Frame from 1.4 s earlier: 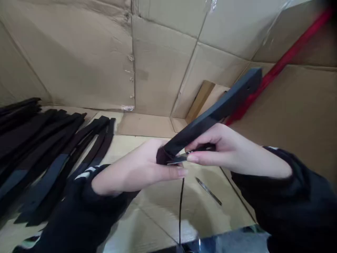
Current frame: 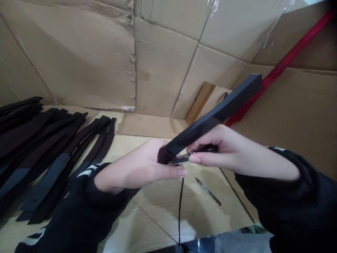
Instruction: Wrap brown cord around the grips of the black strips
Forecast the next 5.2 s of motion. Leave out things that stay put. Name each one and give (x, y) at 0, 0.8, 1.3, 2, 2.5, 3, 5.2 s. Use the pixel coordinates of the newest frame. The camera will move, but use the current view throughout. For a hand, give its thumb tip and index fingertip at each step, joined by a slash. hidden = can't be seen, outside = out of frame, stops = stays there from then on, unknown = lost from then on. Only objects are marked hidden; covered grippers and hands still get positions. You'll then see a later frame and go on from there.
curved black strip with brown cord-wrapped grip: (176, 146) (176, 146) (160, 138) (140, 147) (132, 138) (135, 138) hidden
black thread snips: (192, 154) (191, 154) (218, 152) (175, 182) (172, 179) (172, 180) (170, 177)
thin metal blade tool: (209, 191) (209, 191) (209, 191) (209, 191) (209, 191) (209, 191) (195, 176)
length of brown cord: (180, 207) (180, 208) (177, 199) (166, 159) (160, 166) stops
left hand: (186, 174)/(182, 167) (184, 175)/(183, 167) (178, 162)/(171, 157) (162, 137)/(152, 139) (151, 124)/(146, 129) (152, 124)/(148, 130) unknown
right hand: (187, 161)/(186, 163) (186, 163)/(189, 167) (202, 156)/(214, 169) (171, 184)/(171, 178) (168, 181)/(172, 180) (171, 179)/(175, 175) (171, 162)/(156, 151)

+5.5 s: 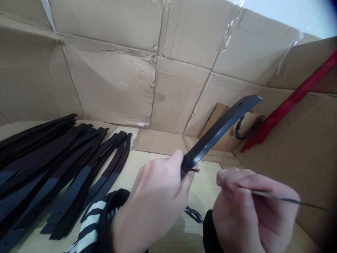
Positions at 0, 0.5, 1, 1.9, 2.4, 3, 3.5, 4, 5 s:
curved black strip with brown cord-wrapped grip: (189, 162) (191, 161) (187, 157) (190, 161) (200, 158) (196, 158) (185, 156) (185, 150) (197, 149)
thin metal blade tool: hidden (213, 181) (244, 195) (252, 194) (243, 175) (241, 199) (224, 190) (220, 173) (233, 176)
left hand: (192, 168)/(183, 178) (183, 174)/(180, 180) (186, 167)/(182, 173) (194, 174)/(196, 161) (200, 155)/(204, 171) (196, 149)/(196, 166) (180, 145)/(184, 152) (183, 141)/(183, 146) (191, 144)/(192, 145)
right hand: (238, 191)/(245, 190) (184, 171)/(193, 178) (194, 169)/(193, 172) (197, 167)/(199, 173) (201, 162)/(207, 174) (197, 169)/(196, 163) (186, 168)/(186, 157) (182, 161)/(192, 141) (188, 160)/(201, 140)

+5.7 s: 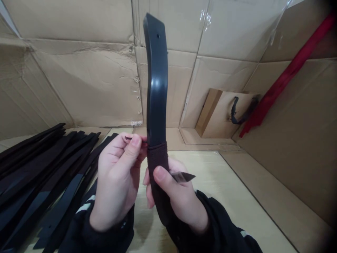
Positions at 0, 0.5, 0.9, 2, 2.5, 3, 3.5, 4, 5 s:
curved black strip with brown cord-wrapped grip: (157, 146) (158, 148) (162, 149) (161, 152) (161, 153) (167, 155) (160, 164) (159, 160) (156, 152)
thin metal blade tool: (182, 177) (180, 185) (191, 196) (185, 193) (189, 193) (199, 195) (194, 203) (187, 202) (185, 175)
left hand: (141, 134)/(145, 144) (140, 143)/(140, 148) (146, 149)/(144, 156) (147, 153)/(145, 159) (147, 154)/(141, 165) (139, 153)/(146, 137) (157, 161)/(141, 148) unknown
right hand: (152, 168)/(146, 185) (149, 175)/(146, 177) (148, 183)/(172, 141) (147, 184)/(168, 153) (149, 188)/(166, 172) (151, 194)/(183, 123) (148, 203)/(149, 161) (147, 200)/(144, 165) (151, 164)/(146, 149)

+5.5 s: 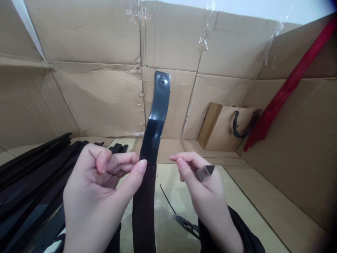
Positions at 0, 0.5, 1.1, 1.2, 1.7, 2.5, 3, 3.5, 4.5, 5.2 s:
curved black strip with brown cord-wrapped grip: (147, 167) (150, 170) (150, 170) (151, 171) (163, 177) (170, 182) (170, 181) (171, 181) (176, 176) (176, 175)
thin metal blade tool: (204, 172) (204, 173) (199, 156) (227, 137) (255, 170) (220, 168) (221, 167) (220, 167) (222, 168) (231, 169)
left hand: (142, 157)/(112, 172) (145, 159)/(113, 174) (145, 161)/(114, 169) (146, 160)/(115, 169) (159, 167)/(131, 174) (167, 174)/(140, 178) (166, 175)/(140, 179) (168, 175)/(142, 178) (173, 170)/(152, 165) (168, 162)/(187, 195)
right hand: (179, 159)/(176, 175) (180, 160)/(182, 169) (203, 149)/(196, 141) (207, 152)/(205, 139) (239, 168)/(222, 170) (201, 165)/(194, 168) (199, 165)/(192, 169) (198, 165)/(192, 170) (198, 165)/(193, 165) (203, 169)/(199, 167)

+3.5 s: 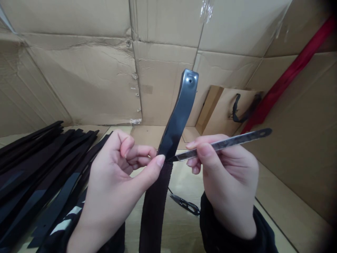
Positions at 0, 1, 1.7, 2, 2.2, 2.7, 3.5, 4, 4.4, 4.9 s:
curved black strip with brown cord-wrapped grip: (164, 162) (170, 157) (171, 156) (171, 154) (174, 155) (175, 155) (173, 155) (174, 158) stops
thin metal blade tool: (221, 144) (224, 145) (234, 146) (241, 151) (238, 145) (228, 144) (233, 146) (234, 147) (220, 138) (213, 143)
left hand: (161, 157)/(130, 160) (167, 151)/(143, 146) (161, 143)/(182, 177) (162, 143)/(178, 174) (162, 147)/(181, 174) (166, 148)/(181, 174) (161, 149)/(180, 176) (162, 150)/(179, 178) (165, 151)/(180, 180) (166, 151)/(177, 179)
right hand: (195, 144)/(187, 149) (195, 144)/(190, 144) (200, 148)/(196, 145) (199, 147)/(195, 152) (199, 146)/(198, 149) (193, 144)/(198, 149) (197, 146)/(200, 150) (196, 146)/(203, 150) (190, 144)/(249, 105) (178, 148)/(226, 127)

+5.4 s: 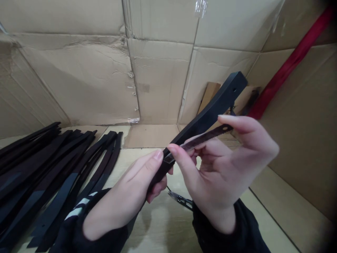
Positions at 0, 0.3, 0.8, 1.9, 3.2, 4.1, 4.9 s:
curved black strip with brown cord-wrapped grip: (167, 157) (168, 158) (171, 162) (172, 167) (172, 162) (172, 165) (173, 166)
thin metal blade tool: (199, 141) (203, 140) (219, 135) (223, 142) (231, 149) (248, 152) (258, 157)
left hand: (160, 152)/(167, 179) (159, 150)/(172, 177) (158, 152)/(175, 182) (160, 160)/(177, 186) (168, 157)/(178, 184) (172, 159)/(176, 187) (174, 157)/(176, 186)
right hand: (169, 147)/(210, 125) (177, 146)/(227, 121) (193, 140)/(240, 108) unknown

